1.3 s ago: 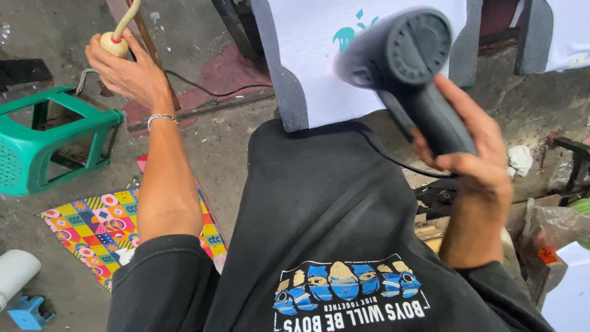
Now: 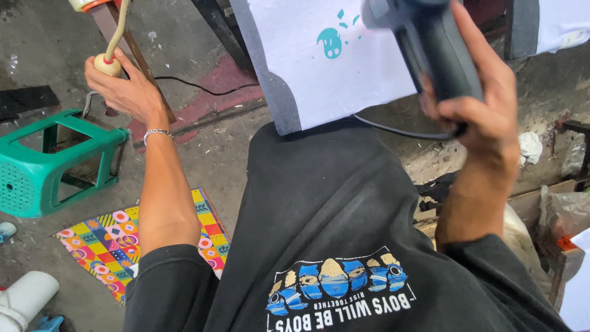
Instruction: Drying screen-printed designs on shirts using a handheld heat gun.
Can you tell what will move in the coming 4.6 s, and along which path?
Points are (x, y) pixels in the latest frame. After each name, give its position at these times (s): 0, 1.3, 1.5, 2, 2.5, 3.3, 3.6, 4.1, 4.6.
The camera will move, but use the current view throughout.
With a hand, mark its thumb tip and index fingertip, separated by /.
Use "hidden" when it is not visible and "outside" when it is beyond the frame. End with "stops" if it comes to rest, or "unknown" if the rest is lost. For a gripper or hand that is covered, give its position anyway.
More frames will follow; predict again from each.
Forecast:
black heat gun: (426, 39) (483, 56) (481, 61) (409, 58) (402, 80) (413, 51) (387, 60) (319, 78) (212, 29)
cream power socket with cord: (107, 65) (106, 68) (107, 68) (108, 68) (106, 69) (108, 66) (108, 66) (23, 41) outside
left hand: (115, 53)/(96, 57) (114, 55)/(93, 60) (115, 55)/(95, 60) (117, 55)/(97, 59) (116, 55)/(93, 59) (116, 55)/(94, 58) (116, 53)/(94, 57) (48, 26)/(11, 30) outside
right hand: (441, 104)/(455, 6) (477, 91)/(484, 18) (487, 103)/(503, 18) (439, 130)/(438, 39) (442, 161)/(429, 80) (429, 116)/(432, 21) (419, 145)/(409, 65) (297, 175)/(304, 148) (205, 79)/(223, 56)

